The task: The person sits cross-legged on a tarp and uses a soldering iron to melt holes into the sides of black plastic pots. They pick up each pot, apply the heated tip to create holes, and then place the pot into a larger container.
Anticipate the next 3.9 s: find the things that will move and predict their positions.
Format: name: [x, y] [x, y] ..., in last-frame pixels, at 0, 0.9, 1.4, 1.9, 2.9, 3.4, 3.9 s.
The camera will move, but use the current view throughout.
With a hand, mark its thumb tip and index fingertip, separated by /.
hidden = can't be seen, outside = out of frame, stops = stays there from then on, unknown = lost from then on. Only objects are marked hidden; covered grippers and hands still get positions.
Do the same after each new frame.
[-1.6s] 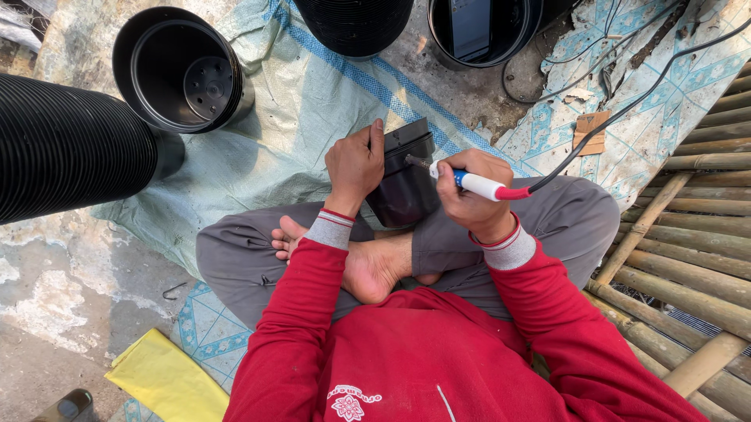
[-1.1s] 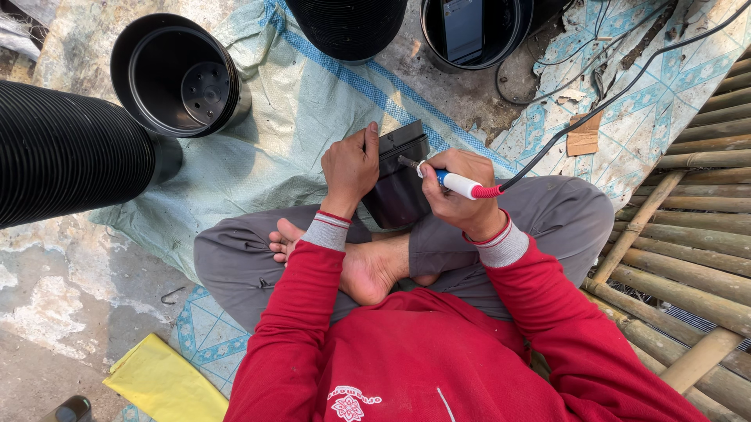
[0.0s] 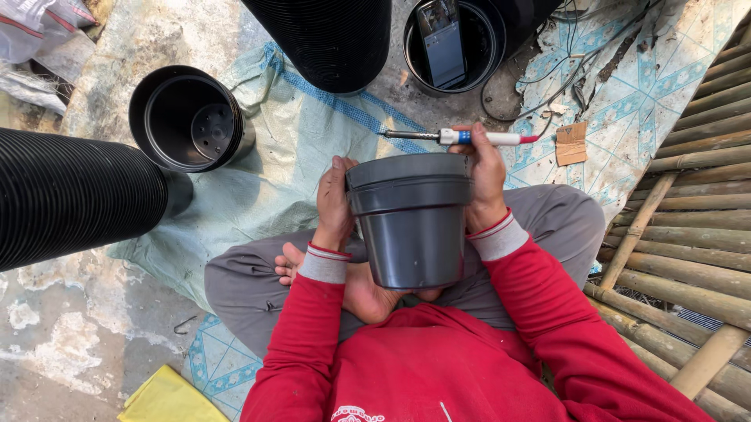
soldering iron: [461, 137] [485, 182] [460, 193] [453, 187] [433, 187] [562, 144] [552, 130]
black plastic pot: [412, 234] [393, 208] [394, 207] [396, 207] [393, 210] [388, 208] [192, 132]
black plastic pot with grey rim: [410, 169] [388, 157] [390, 154] [391, 154] [392, 156] [375, 155] [94, 166]
left hand: [332, 152]/[354, 182] [367, 150]/[364, 173] [370, 146]/[367, 170] [373, 146]/[369, 172] [373, 148]/[371, 174] [330, 146]/[337, 176] [144, 198]/[141, 182]
right hand: [482, 125]/[458, 131] [464, 165]/[463, 170] [436, 178]/[439, 182] [430, 173]/[434, 177] [409, 176]/[420, 179] [559, 124]/[550, 135] [565, 111]/[550, 125]

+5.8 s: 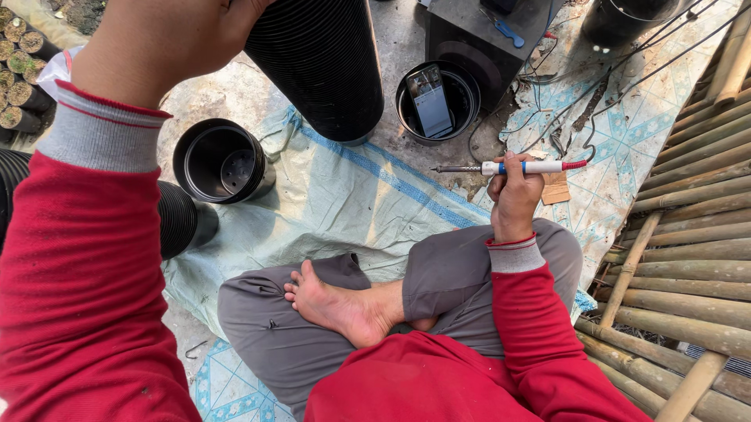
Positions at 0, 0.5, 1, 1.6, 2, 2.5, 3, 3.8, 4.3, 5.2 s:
soldering iron: [507, 168] [511, 167] [491, 229] [445, 317] [449, 322] [462, 265] [483, 138] [457, 197] [454, 197] [437, 192]
black plastic pot: hidden hidden [405, 253] [377, 410] outside [377, 397] [394, 251] [401, 222] stops
black plastic pot with grey rim: hidden hidden [344, 226] [348, 356] [365, 390] [377, 326] [396, 202] [401, 177] stops
right hand: [512, 152]/[503, 162] [518, 149]/[508, 158] [515, 233]/[504, 204] [450, 325]/[434, 292] [456, 326]/[440, 302] [470, 256]/[452, 247] [484, 131]/[471, 133] [439, 183]/[441, 188] [434, 185]/[437, 189] [417, 184]/[423, 187]

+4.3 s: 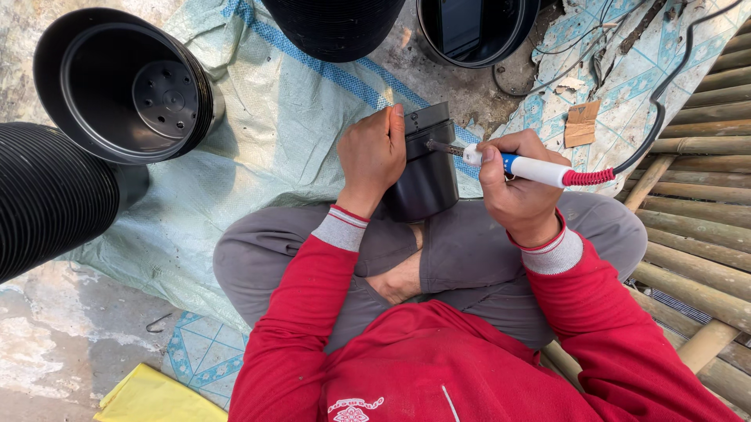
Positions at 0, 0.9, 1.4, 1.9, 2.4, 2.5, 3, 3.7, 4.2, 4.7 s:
soldering iron: [514, 165] [491, 155] [476, 156] [583, 120] [537, 108] [533, 116] [543, 117] [514, 170] [496, 172] [473, 183]
black plastic pot: [419, 177] [418, 177] [416, 181] [417, 175] [435, 224] [438, 218] [430, 199] [413, 178] stops
black plastic pot with grey rim: [424, 118] [423, 117] [423, 118] [420, 116] [441, 157] [443, 158] [428, 139] [414, 119] stops
left hand: [399, 107]/[392, 136] [398, 106]/[392, 133] [399, 108]/[392, 131] [374, 103]/[376, 130] [347, 143]/[393, 118] [388, 175]/[412, 140] [405, 141]/[395, 164] [389, 108]/[384, 137] [395, 106]/[388, 138] [395, 107]/[388, 132]
right hand: [488, 146]/[489, 149] [461, 140]/[470, 145] [447, 143]/[458, 146] [562, 98]/[555, 96] [542, 96]/[522, 97] [521, 100]/[511, 100] [518, 103]/[515, 98] [490, 151]/[489, 152] [469, 156]/[471, 158] [448, 164]/[456, 170]

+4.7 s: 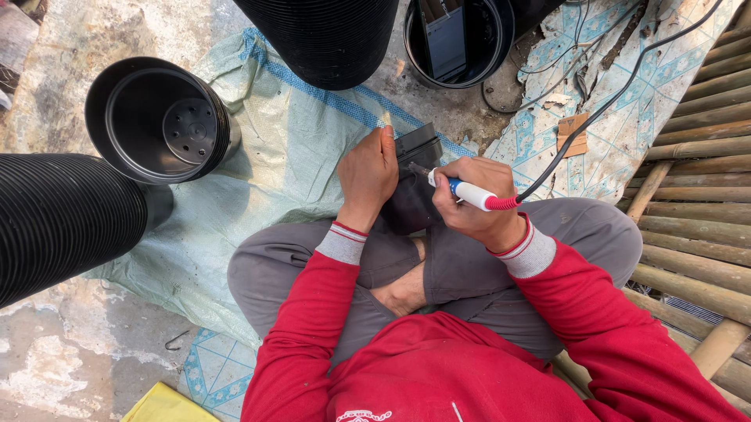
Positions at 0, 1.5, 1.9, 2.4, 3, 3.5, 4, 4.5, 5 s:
soldering iron: [461, 190] [530, 107] [517, 121] [494, 133] [495, 173] [490, 176] [485, 176] [477, 172] [467, 173]
black plastic pot: [411, 196] [422, 202] [430, 232] [435, 228] [413, 195] stops
black plastic pot with grey rim: [413, 138] [414, 142] [434, 171] [434, 174] [411, 140] stops
left hand: [390, 129]/[386, 152] [352, 131]/[358, 158] [342, 156]/[379, 148] [405, 169]/[392, 191] [386, 130]/[385, 153] [387, 128]/[387, 135] [389, 129]/[386, 138] stops
right hand: [438, 174]/[445, 179] [532, 99]/[515, 93] [526, 109]/[498, 115] [485, 122]/[473, 125] [466, 159]/[470, 160] [462, 162]/[465, 162] [457, 163]/[461, 163] [446, 161]/[452, 164] [438, 164]/[447, 168]

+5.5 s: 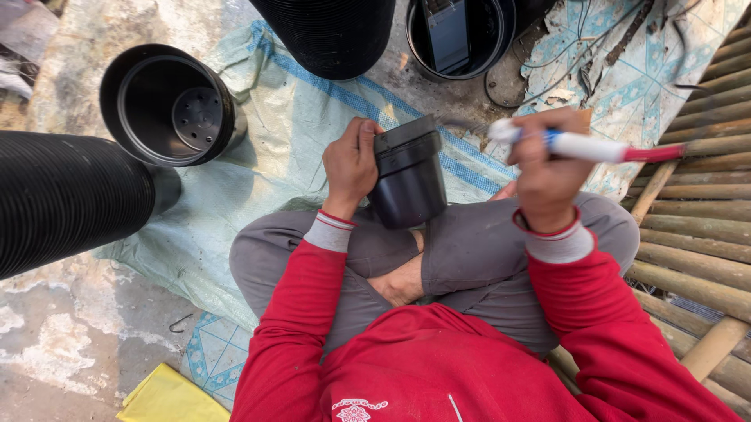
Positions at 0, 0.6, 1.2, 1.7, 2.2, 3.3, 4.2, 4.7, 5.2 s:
soldering iron: [557, 143] [623, 95] [597, 96] [593, 92] [601, 93] [596, 86] [582, 134] [495, 149] [493, 129]
black plastic pot: [407, 184] [238, 165] [179, 96] [166, 104] stops
black plastic pot: hidden hidden hidden hidden hidden hidden [472, 176] [463, 246] [453, 233]
black plastic pot with grey rim: [405, 132] [135, 168] [108, 105] outside hidden hidden [403, 155] [437, 193] [434, 182]
left hand: [366, 121]/[376, 131] [121, 206]/[139, 173] [200, 141]/[173, 143] outside outside outside [428, 225]/[379, 186] [442, 252]/[431, 211] [417, 193]/[405, 202]
right hand: [526, 122]/[522, 129] [646, 79]/[619, 92] [605, 77]/[588, 88] [596, 72]/[578, 84] [605, 73]/[586, 85] [603, 68]/[583, 79] [605, 131]/[582, 109] [472, 145]/[467, 135] [477, 120]/[472, 123]

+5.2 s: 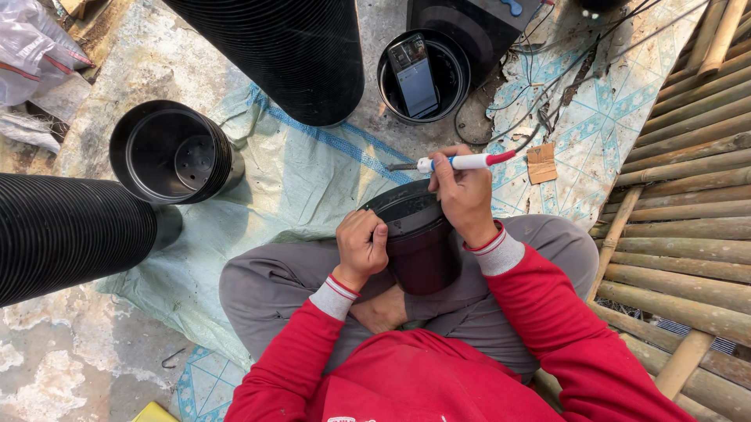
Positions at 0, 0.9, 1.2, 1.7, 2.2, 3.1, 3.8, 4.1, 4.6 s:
soldering iron: [452, 163] [470, 190] [463, 192] [459, 190] [448, 191] [449, 196] [478, 150] [462, 168] [487, 174]
black plastic pot: [422, 258] [398, 218] [399, 218] [398, 218] [399, 220] [400, 220] [409, 245] [410, 244] [394, 220]
black plastic pot with grey rim: [402, 211] [396, 169] [398, 169] [398, 169] [399, 171] [400, 172] [411, 188] [400, 194] [391, 174]
left hand: [387, 221]/[379, 231] [377, 166]/[372, 183] [380, 166]/[376, 186] [381, 165]/[377, 184] [381, 167]/[375, 188] [381, 168]/[375, 188] [327, 181]/[357, 171] [395, 211]/[386, 203] [367, 172]/[363, 192]
right hand: [436, 156]/[434, 159] [450, 177]/[447, 180] [443, 180]/[442, 183] [437, 179]/[438, 182] [421, 182]/[428, 184] [431, 186]/[433, 189] [487, 140]/[468, 143] [445, 159]/[440, 157] [464, 161]/[464, 160]

